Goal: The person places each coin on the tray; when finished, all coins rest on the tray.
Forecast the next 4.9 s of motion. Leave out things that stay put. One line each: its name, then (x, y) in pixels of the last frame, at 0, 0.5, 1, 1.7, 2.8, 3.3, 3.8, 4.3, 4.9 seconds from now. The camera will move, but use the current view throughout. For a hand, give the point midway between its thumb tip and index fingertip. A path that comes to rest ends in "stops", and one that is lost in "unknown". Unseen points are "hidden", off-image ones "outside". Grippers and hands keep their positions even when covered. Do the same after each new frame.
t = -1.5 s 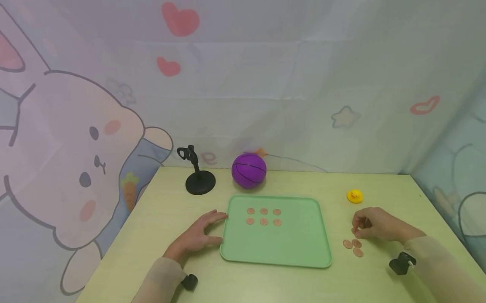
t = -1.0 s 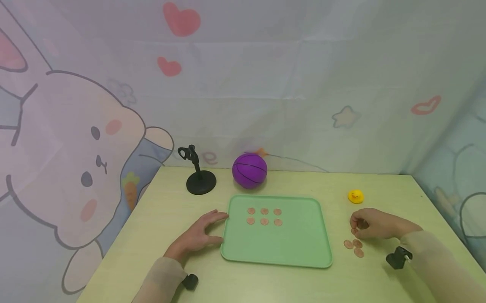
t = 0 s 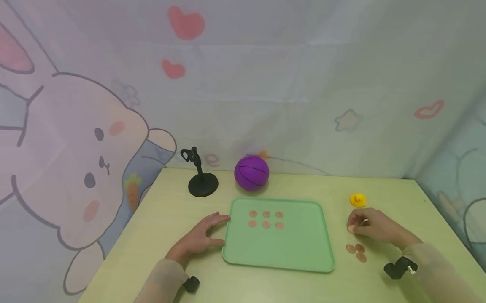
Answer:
copper coin: (352, 229) (339, 221) (317, 218) (289, 221) (260, 235) (257, 237) (255, 236) stops
right hand: (340, 223) (329, 215) (310, 214) (283, 218) (255, 230) (254, 233) (253, 232) (252, 231) (257, 221)

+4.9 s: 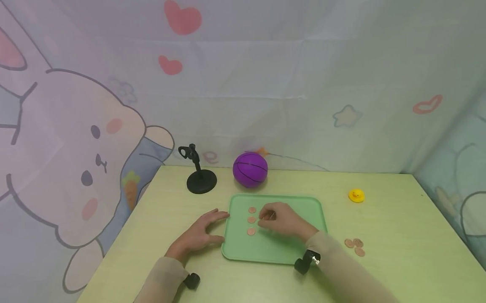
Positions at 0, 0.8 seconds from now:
right hand: (256, 218) (304, 209)

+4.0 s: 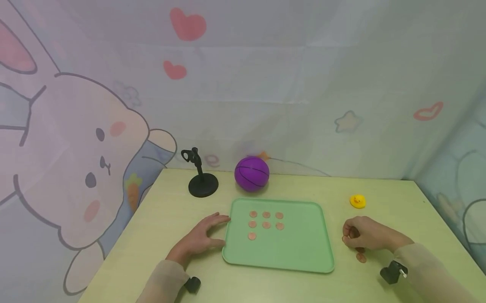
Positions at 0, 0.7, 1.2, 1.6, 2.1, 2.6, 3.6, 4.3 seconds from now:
copper coin: (345, 239) (344, 237) (342, 232) (339, 229) (334, 222) (315, 220) (278, 231) (271, 236)
right hand: (336, 235) (334, 232) (332, 227) (329, 224) (325, 217) (309, 216) (273, 228) (266, 233)

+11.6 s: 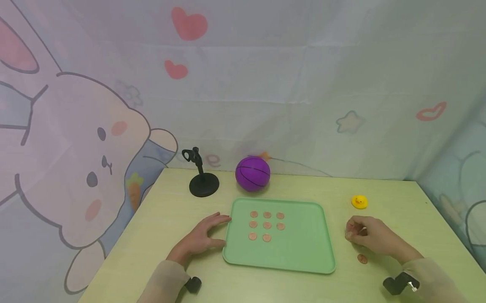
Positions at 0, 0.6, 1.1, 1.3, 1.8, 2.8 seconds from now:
copper coin: (349, 235) (344, 232) (328, 230) (320, 230) (298, 231) (283, 238)
right hand: (338, 230) (331, 226) (318, 225) (311, 225) (291, 227) (277, 233)

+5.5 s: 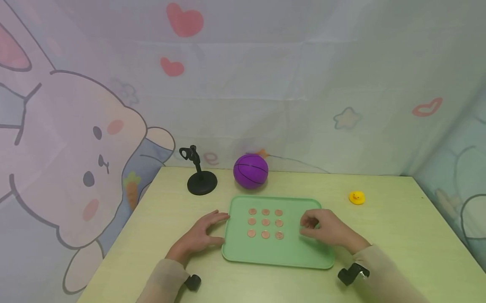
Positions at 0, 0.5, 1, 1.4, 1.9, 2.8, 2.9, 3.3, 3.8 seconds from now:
copper coin: (360, 254) (360, 254) (360, 254) (359, 253) (358, 251) (358, 250) (357, 250) (356, 245) (358, 243)
right hand: (296, 225) (332, 235) (347, 245) (347, 245) (348, 245) (347, 244) (347, 244) (346, 240) (344, 240)

